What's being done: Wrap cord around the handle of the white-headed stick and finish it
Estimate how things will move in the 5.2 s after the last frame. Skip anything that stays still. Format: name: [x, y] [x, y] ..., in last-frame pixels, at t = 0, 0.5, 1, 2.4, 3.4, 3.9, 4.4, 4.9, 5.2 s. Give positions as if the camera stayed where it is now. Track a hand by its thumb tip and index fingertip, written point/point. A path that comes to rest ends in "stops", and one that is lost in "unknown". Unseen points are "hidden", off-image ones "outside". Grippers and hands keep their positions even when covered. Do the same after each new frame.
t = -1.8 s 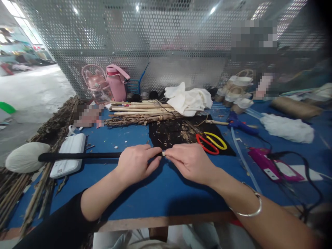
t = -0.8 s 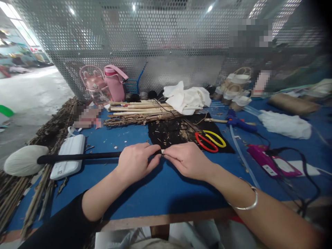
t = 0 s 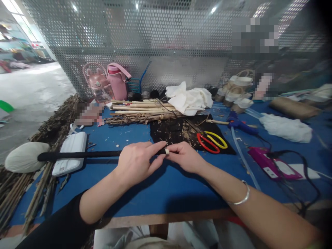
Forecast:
black cord-wrapped stick: [103, 154] [96, 156] [92, 159] [94, 161] [100, 155] [100, 157] [101, 158] [105, 153] [106, 150]
black cord: [165, 151] [165, 161] [165, 161] [165, 161] [165, 154] [168, 158] [166, 150] [164, 144] [166, 146]
red and yellow scissors: [207, 139] [207, 139] [214, 142] [209, 159] [219, 146] stops
left hand: [163, 156]/[164, 146] [162, 157]/[160, 149] [163, 159]/[162, 152] [163, 163]/[163, 154] [163, 155]/[163, 148] [165, 159]/[168, 148] [163, 161]/[165, 156] [163, 153]/[164, 139] [167, 146]/[169, 148]
right hand: [163, 155]/[163, 162] [196, 140]/[193, 132] [204, 138]/[201, 127] [192, 137]/[186, 153] [159, 166]/[153, 158] [172, 170]/[174, 177] [166, 143]/[162, 146] [161, 148]/[160, 152] [162, 146]/[162, 152]

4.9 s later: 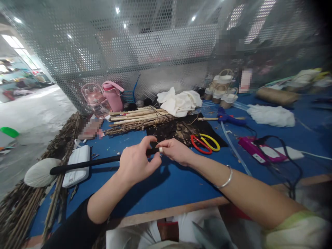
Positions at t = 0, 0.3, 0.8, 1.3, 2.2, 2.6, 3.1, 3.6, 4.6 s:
black cord: [157, 146] [160, 147] [160, 143] [159, 150] [161, 151] [161, 153] [162, 154] [160, 145] [158, 165]
left hand: [156, 153]/[156, 141] [158, 147]/[162, 149] [156, 146]/[156, 150] [155, 146]/[155, 147] [159, 151]/[162, 149] [160, 157]/[159, 151] [160, 153]/[159, 150] [161, 156]/[161, 151] [159, 156]/[163, 151]
right hand: [154, 149]/[155, 153] [156, 148]/[157, 153] [157, 142]/[157, 149] [162, 157]/[163, 163] [163, 158]/[162, 163] [163, 157]/[162, 162] [165, 160]/[167, 166] [162, 133]/[164, 142] [160, 172]/[161, 183]

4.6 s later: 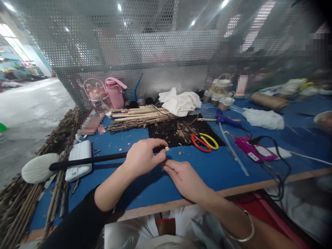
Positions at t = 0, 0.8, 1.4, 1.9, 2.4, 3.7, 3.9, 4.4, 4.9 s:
black cord: [164, 159] [167, 147] stops
left hand: [164, 151]/[168, 147] [169, 155]/[169, 155] [164, 147]/[169, 146] [166, 148]/[170, 145] [163, 147]/[167, 154] [164, 145]/[167, 150] [164, 146]/[167, 152] [158, 147]/[161, 150] [165, 146]/[167, 148]
right hand: [165, 167]/[166, 177] [170, 143]/[169, 148] [160, 154]/[161, 162] [173, 144]/[169, 145] [168, 144]/[164, 145] [168, 144]/[165, 147] stops

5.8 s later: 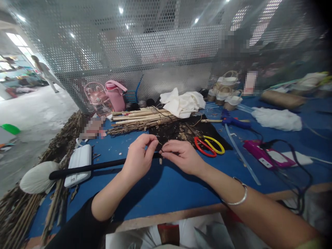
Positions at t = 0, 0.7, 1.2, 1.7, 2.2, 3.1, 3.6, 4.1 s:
black cord: [160, 145] [170, 151] [171, 165] [172, 159] [170, 159] [172, 167] stops
blue hot glue gun: [230, 120] [230, 120] [230, 120] [231, 120] [235, 114] [256, 122] [211, 157] [206, 157]
flat wooden strip: [217, 121] [217, 121] [217, 121] [217, 121] [219, 114] [223, 127] stops
left hand: [156, 141]/[158, 144] [166, 160]/[164, 133] [166, 160]/[167, 163] [168, 161]/[171, 162] [167, 163]/[169, 165] [160, 149]/[155, 143] [159, 164]/[152, 164] [159, 164]/[152, 164]
right hand: [163, 154]/[161, 157] [167, 147]/[164, 151] [168, 157]/[164, 159] [229, 115]/[231, 115] [234, 117]/[236, 115] [246, 133]/[241, 140] [213, 165]/[218, 178] [208, 165]/[203, 170]

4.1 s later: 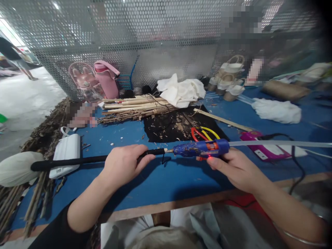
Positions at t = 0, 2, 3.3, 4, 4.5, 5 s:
black cord-wrapped stick: [99, 159] [92, 160] [93, 155] [95, 156] [94, 157] [94, 154]
black cord: [164, 160] [164, 160] [160, 155] [163, 153] [162, 141] [164, 151]
blue hot glue gun: [203, 149] [228, 112] [232, 119] stops
left hand: [152, 156]/[145, 155] [151, 154]/[147, 157] [150, 144]/[151, 141] [151, 149]/[152, 144] [151, 151]/[153, 147] [151, 147]/[152, 142]
right hand: [204, 157]/[198, 161] [233, 118]/[232, 100] [162, 163]/[161, 155] [167, 159]/[166, 164] [162, 138]/[161, 138] [166, 158]/[159, 157]

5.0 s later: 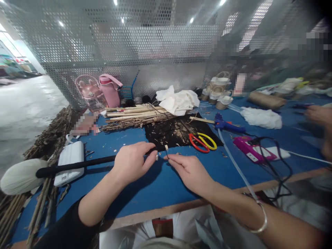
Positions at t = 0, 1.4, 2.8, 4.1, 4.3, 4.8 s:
black cord-wrapped stick: [103, 160] [101, 162] [105, 167] stops
black cord: [167, 155] [166, 152] [171, 155] [170, 158] [174, 162] [171, 158]
left hand: [155, 152]/[155, 148] [156, 156]/[156, 152] [161, 164]/[161, 158] stops
right hand: [169, 162]/[162, 162] [164, 157]/[165, 157] [171, 157]/[172, 155] [169, 155]/[175, 158] [170, 158]/[172, 160] [169, 161]/[168, 159]

